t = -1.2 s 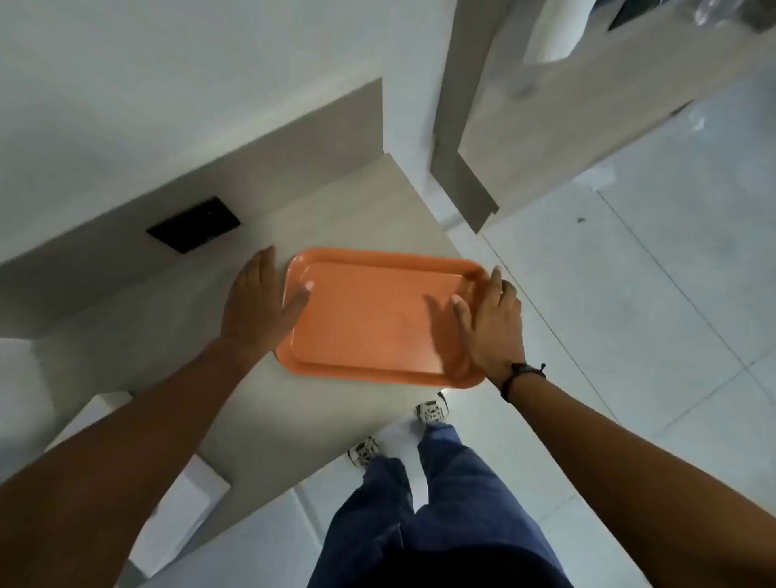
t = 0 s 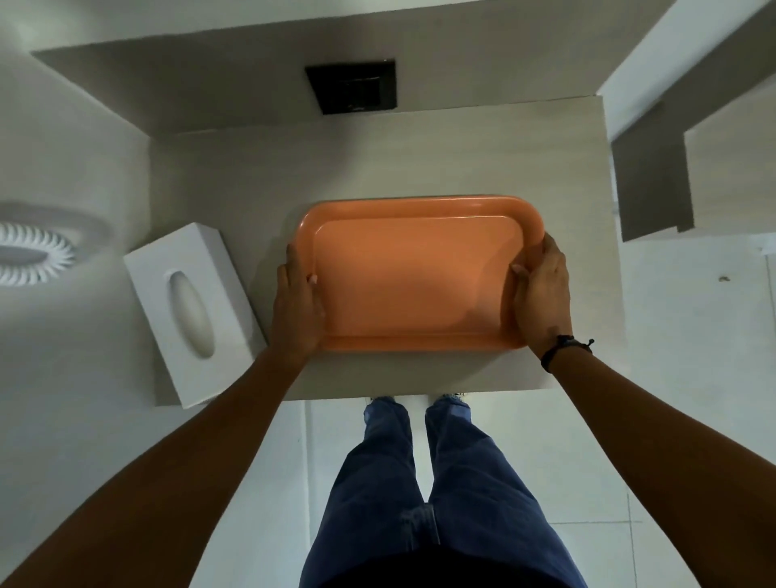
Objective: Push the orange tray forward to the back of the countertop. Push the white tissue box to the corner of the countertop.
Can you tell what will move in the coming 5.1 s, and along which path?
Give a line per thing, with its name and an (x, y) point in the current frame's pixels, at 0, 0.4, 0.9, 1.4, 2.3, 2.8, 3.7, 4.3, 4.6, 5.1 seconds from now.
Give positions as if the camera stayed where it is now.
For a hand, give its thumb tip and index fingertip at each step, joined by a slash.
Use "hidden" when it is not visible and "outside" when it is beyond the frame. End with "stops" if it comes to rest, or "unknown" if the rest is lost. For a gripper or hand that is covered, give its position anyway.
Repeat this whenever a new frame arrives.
orange plastic tray: (420, 274) (416, 274) (415, 272) (405, 209) (398, 179) stops
white tissue box: (192, 314) (192, 314) (192, 314) (192, 314) (192, 314) (208, 306) (192, 216) (188, 206) (189, 206) (178, 195)
left hand: (310, 272)/(285, 243) (326, 287)/(292, 256) (359, 344)/(330, 305) (348, 282)/(319, 242) (275, 249)/(220, 221) (234, 312)/(160, 308) (213, 228)/(149, 196) (205, 264)/(137, 244) (211, 267)/(145, 250) (204, 253)/(134, 233)
right hand: (522, 266)/(543, 235) (507, 273)/(549, 241) (453, 340)/(478, 293) (441, 274)/(469, 229) (355, 300)/(354, 240) (312, 360)/(286, 313) (313, 360)/(285, 312) (195, 220)/(221, 193) (196, 200)/(214, 189) (182, 185)/(201, 183)

